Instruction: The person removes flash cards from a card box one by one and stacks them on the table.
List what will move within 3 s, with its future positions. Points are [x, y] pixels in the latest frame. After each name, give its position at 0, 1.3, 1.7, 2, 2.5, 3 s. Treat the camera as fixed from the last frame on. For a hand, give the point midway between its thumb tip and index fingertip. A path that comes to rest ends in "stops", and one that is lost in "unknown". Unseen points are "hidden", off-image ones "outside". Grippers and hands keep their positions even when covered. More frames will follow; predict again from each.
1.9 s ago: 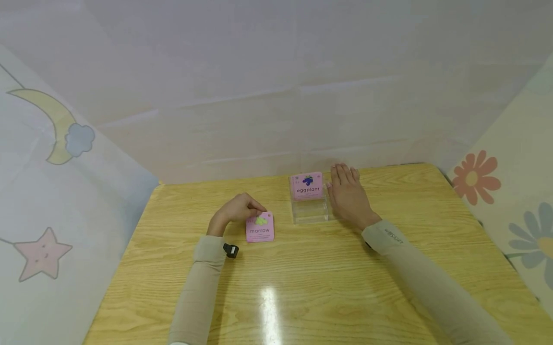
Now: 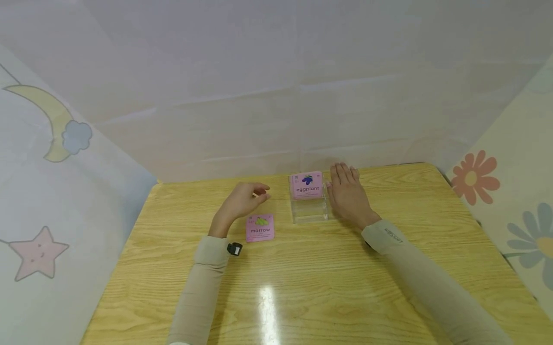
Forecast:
left hand: [275, 194] [295, 183] [301, 182] [306, 180] [310, 179] [317, 179]

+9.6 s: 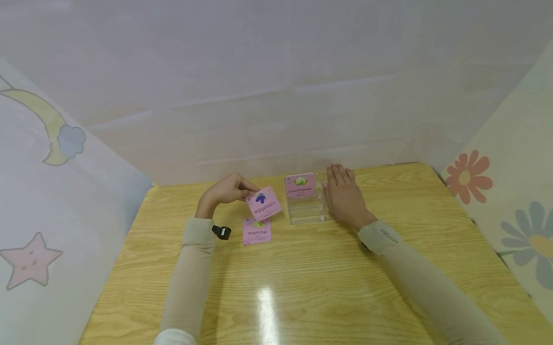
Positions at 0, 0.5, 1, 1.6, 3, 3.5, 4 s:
pink eggplant flash card: [264, 204] [258, 216] [255, 224] [256, 228] stops
left hand: [260, 194] [255, 205] [255, 213] [259, 216] [259, 214] [262, 206] [270, 194]

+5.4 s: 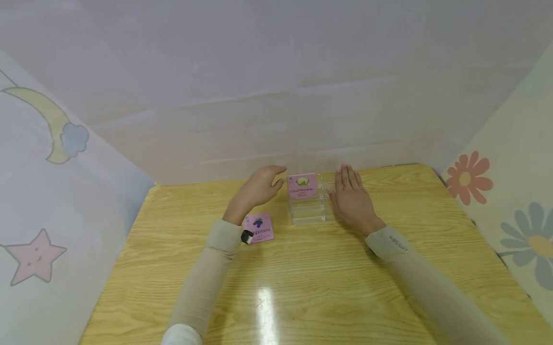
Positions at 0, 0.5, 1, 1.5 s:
left hand: [291, 176] [304, 175] [309, 174] [314, 176]

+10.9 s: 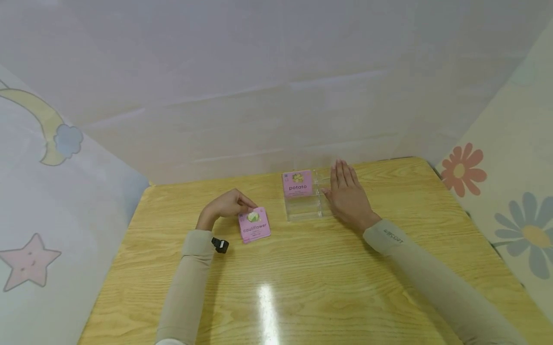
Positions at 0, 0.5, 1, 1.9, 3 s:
left hand: [257, 211] [258, 212] [260, 212] [263, 203] [278, 180]

